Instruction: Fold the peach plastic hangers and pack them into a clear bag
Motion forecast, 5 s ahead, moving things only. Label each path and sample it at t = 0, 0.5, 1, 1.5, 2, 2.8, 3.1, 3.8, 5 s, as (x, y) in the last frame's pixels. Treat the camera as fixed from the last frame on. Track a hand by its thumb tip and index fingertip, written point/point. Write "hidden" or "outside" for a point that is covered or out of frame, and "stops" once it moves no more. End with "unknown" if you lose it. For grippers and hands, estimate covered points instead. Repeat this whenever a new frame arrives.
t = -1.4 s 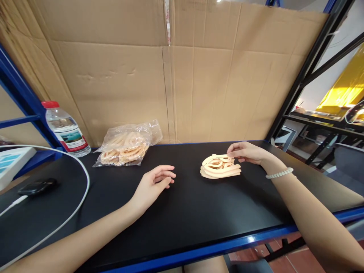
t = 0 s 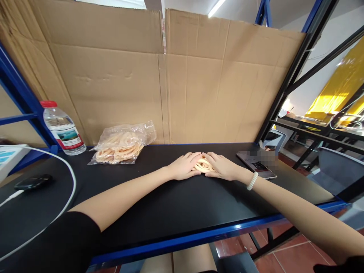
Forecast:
peach folding plastic hanger: (203, 163) (195, 155) (195, 160) (192, 167) (192, 167) (192, 167) (192, 167) (192, 167) (198, 165)
peach folding plastic hanger: (203, 167) (193, 154) (193, 156) (194, 157) stops
peach folding plastic hanger: (203, 169) (191, 152) (191, 152) (193, 152) stops
peach folding plastic hanger: (203, 171) (190, 149) (190, 149) (192, 149) stops
clear plastic bag: (132, 136) (131, 135) (170, 161) (173, 188) (166, 202) (167, 205) (166, 194) (160, 197) (166, 188)
left hand: (200, 172)/(203, 156) (163, 154)/(168, 135) (154, 175)/(169, 173) (167, 172)/(164, 156) (149, 198)/(152, 171) (146, 176)/(143, 180) (142, 170)/(139, 173) (142, 168)/(137, 172) (152, 174)/(151, 172)
right hand: (205, 174)/(200, 156) (198, 162)/(198, 146) (198, 165)/(196, 148) (178, 153)/(169, 152) (159, 183)/(159, 167) (131, 267)/(131, 240) (157, 239)/(147, 234) (153, 213)/(147, 208) (208, 165)/(204, 160)

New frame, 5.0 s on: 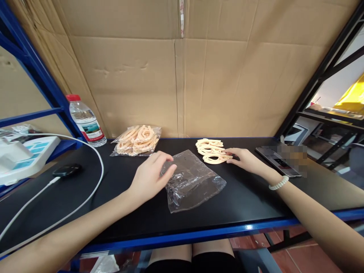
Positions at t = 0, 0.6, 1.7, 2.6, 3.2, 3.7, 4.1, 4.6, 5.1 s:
peach folding plastic hanger: (217, 159) (217, 159) (219, 163) (227, 169) (229, 159) (191, 153) (192, 159) (190, 160) (190, 165)
left hand: (174, 166)/(172, 164) (183, 182)/(185, 181) (181, 182)/(184, 182) (181, 180)/(185, 181) (184, 185)/(188, 181) (190, 158)/(188, 143) (191, 167)/(191, 151) (192, 170)/(190, 153) (192, 175)/(193, 157)
right hand: (227, 159)/(222, 153) (226, 159)/(222, 155) (230, 165)/(223, 159) (234, 171)/(238, 174) (240, 157)/(241, 161) (200, 146)/(195, 142) (201, 153)/(196, 148) (205, 162)/(195, 149) (203, 164)/(197, 163)

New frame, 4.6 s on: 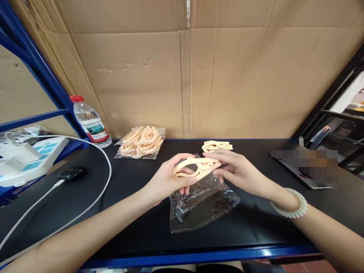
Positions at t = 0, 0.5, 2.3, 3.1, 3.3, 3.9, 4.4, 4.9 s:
peach folding plastic hanger: (197, 168) (197, 174) (231, 225) (191, 187) (182, 182) (184, 185) (186, 187) (184, 192)
clear plastic bag: (201, 198) (201, 198) (195, 185) (199, 182) (197, 182) (200, 192) (204, 193) (206, 192)
left hand: (199, 180)/(196, 159) (199, 186)/(199, 163) (199, 227)/(202, 222) (214, 261)/(208, 219) (214, 261)/(208, 220) (184, 218)/(177, 189) (186, 213)/(176, 183) (187, 216)/(176, 179)
right hand: (214, 171)/(203, 155) (211, 173)/(204, 170) outside/(260, 249) (203, 210)/(194, 197) (198, 209)/(186, 195) (208, 210)/(189, 200) (205, 210)/(188, 193) (205, 221)/(190, 195)

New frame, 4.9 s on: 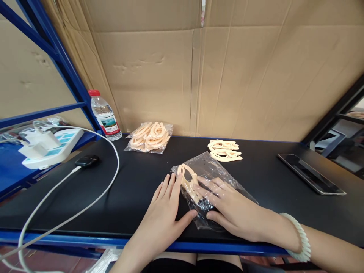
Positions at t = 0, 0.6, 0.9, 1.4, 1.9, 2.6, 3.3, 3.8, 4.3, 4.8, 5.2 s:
peach folding plastic hanger: (226, 155) (226, 155) (226, 156) (230, 162) (233, 166) (234, 167) (245, 175) (248, 201) (225, 192) (210, 187) (214, 189)
clear plastic bag: (210, 187) (211, 196) stops
left hand: (191, 208)/(182, 173) (186, 203)/(180, 171) (186, 203)/(181, 171) (185, 204)/(181, 173) (187, 202)/(181, 172) (187, 203)/(181, 173) (187, 202)/(183, 173) (205, 211)/(211, 196) (218, 198)/(210, 178) (203, 191)/(197, 173) (205, 187)/(204, 175)
right hand: (209, 213)/(195, 189) (234, 153)/(230, 146) (236, 160)/(230, 153) (239, 162)/(239, 164) (240, 169)/(242, 171) (242, 172)/(246, 171) (261, 174)/(252, 168) (274, 199)/(260, 189) (248, 189)/(241, 178) (231, 186)/(225, 177) (242, 195)/(235, 185)

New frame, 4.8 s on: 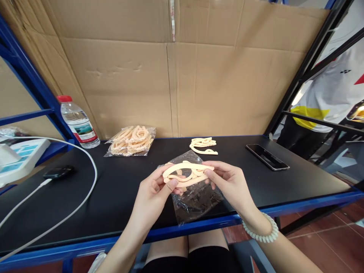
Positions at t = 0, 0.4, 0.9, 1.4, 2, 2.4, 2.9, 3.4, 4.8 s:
peach folding plastic hanger: (188, 174) (191, 175) (191, 177) (188, 176) (201, 189) (200, 183) (199, 177) (190, 167) (191, 164)
clear plastic bag: (193, 190) (193, 190) (193, 190) (193, 190) (193, 190) (195, 181) (192, 180) (188, 179) (193, 183)
left hand: (182, 178)/(178, 165) (183, 174)/(184, 166) (184, 177)/(183, 166) (179, 175)/(181, 168) (188, 184)/(195, 180) (189, 196)/(190, 182) (211, 224)/(205, 202) (206, 224)/(203, 202) (180, 170)/(186, 170)
right hand: (205, 171)/(201, 165) (213, 176)/(208, 170) (210, 175)/(208, 173) (208, 184)/(204, 170) (243, 210)/(228, 196) unknown

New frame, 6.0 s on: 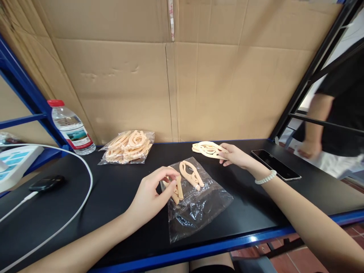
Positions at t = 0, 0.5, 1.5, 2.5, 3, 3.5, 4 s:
peach folding plastic hanger: (176, 187) (176, 187) (176, 187) (176, 187) (176, 187) (177, 187) (189, 185)
peach folding plastic hanger: (192, 175) (192, 175) (192, 175) (192, 175) (192, 175) (192, 172) (189, 167)
peach folding plastic hanger: (213, 150) (185, 170) (219, 192) (193, 179) (192, 179) (194, 176) (190, 169)
clear plastic bag: (195, 197) (195, 197) (195, 197) (190, 192) (194, 191) (193, 190) (199, 178)
left hand: (175, 180)/(179, 177) (179, 170)/(179, 164) (187, 203)/(185, 192) (190, 194)/(191, 196) (187, 193)/(189, 194) (178, 165)/(183, 158) (173, 173)/(180, 162)
right hand: (217, 155)/(217, 155) (198, 169)/(186, 164) (237, 196)/(242, 196) (201, 193)/(207, 187) (207, 195)/(201, 194) (207, 186)/(206, 185) (210, 166)/(209, 173)

